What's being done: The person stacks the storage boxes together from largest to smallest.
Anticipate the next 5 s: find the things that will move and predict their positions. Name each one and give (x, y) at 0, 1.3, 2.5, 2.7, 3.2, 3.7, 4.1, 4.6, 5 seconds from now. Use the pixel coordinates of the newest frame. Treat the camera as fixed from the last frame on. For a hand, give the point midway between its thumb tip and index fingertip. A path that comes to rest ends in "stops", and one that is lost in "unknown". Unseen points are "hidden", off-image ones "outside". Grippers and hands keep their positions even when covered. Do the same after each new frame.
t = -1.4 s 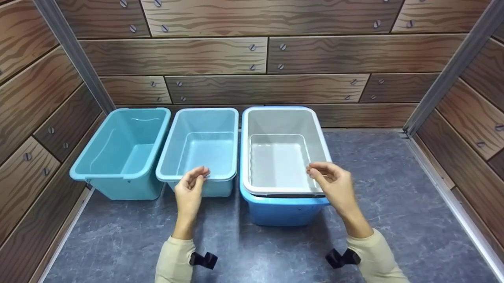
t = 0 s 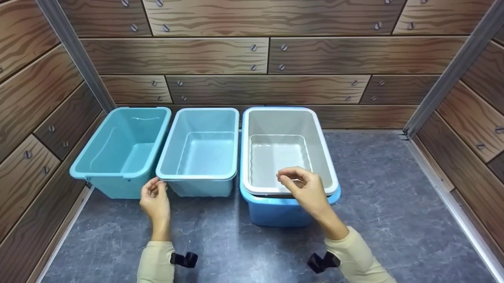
right hand: (285, 179) (262, 185) (260, 185) (260, 185) (260, 184) (254, 183) (235, 199) (228, 204) (233, 193)

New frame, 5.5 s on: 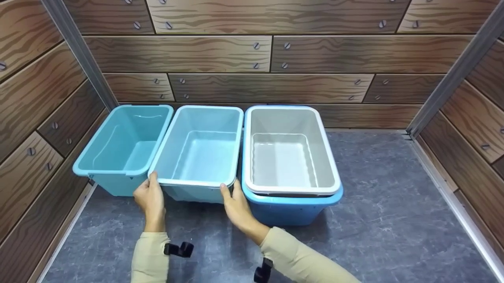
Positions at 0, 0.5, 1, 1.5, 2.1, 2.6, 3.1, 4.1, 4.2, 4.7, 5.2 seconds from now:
light blue plastic storage box: (198, 153) (197, 151) (194, 147) (191, 143) (190, 141) (189, 141) (194, 143) (199, 147) stops
left hand: (167, 184) (168, 180) (160, 181) (160, 175) (159, 173) (159, 169) (161, 169) (163, 165) (162, 163) (162, 157) (161, 156)
right hand: (238, 182) (236, 180) (232, 176) (231, 167) (234, 158) (235, 155) (239, 154) (244, 155) stops

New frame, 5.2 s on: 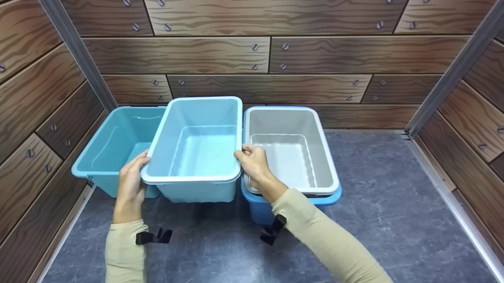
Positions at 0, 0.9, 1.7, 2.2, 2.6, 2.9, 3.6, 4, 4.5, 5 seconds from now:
light blue plastic storage box: (196, 149) (194, 146) (193, 143) (193, 141) (197, 139) (198, 137) (197, 135) (199, 133) (201, 131) (203, 129)
left hand: (160, 157) (157, 154) (154, 148) (154, 146) (157, 143) (157, 142) (153, 140) (156, 137) (157, 135) (159, 132)
right hand: (244, 154) (244, 152) (245, 148) (246, 146) (250, 142) (251, 141) (252, 138) (256, 137) (258, 135) (261, 132)

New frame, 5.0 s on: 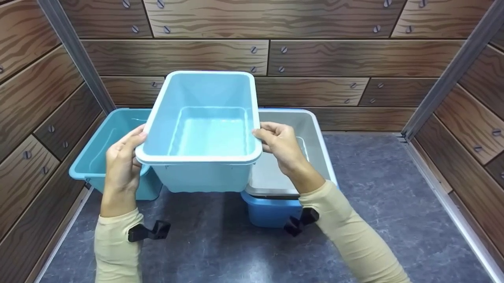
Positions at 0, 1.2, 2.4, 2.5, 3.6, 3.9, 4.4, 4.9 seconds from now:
light blue plastic storage box: (202, 130) (211, 130) (223, 128) (223, 128) (238, 127) (241, 128) (245, 128) (250, 127)
left hand: (158, 134) (165, 133) (177, 132) (179, 132) (191, 131) (194, 131) (199, 131) (204, 131)
right hand: (260, 134) (267, 133) (280, 130) (281, 130) (294, 130) (297, 130) (302, 130) (306, 130)

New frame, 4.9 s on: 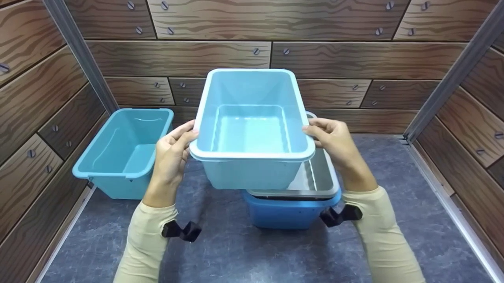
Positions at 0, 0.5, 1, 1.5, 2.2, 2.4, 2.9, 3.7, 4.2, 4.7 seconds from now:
light blue plastic storage box: (252, 127) (257, 128) (262, 128) (267, 128) (274, 129) (276, 129) (280, 129) (287, 129) (290, 128) (292, 128)
left hand: (206, 131) (211, 132) (215, 131) (220, 132) (227, 132) (229, 132) (234, 132) (241, 131) (244, 130) (248, 130)
right hand: (308, 131) (313, 131) (317, 131) (321, 132) (328, 131) (330, 131) (334, 132) (340, 131) (344, 131) (346, 130)

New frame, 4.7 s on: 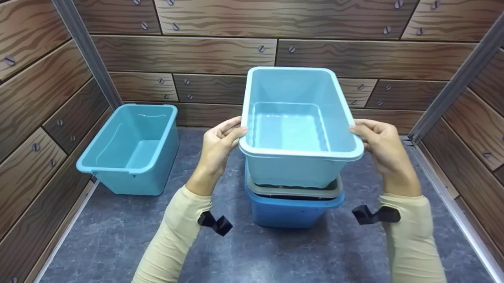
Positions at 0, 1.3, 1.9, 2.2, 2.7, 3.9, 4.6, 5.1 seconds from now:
light blue plastic storage box: (297, 127) (301, 130) (301, 132) (300, 133) (299, 134) (299, 137) stops
left hand: (252, 128) (259, 131) (259, 134) (258, 135) (259, 138) (259, 141) stops
right hand: (352, 130) (355, 135) (353, 136) (352, 138) (350, 139) (349, 143) stops

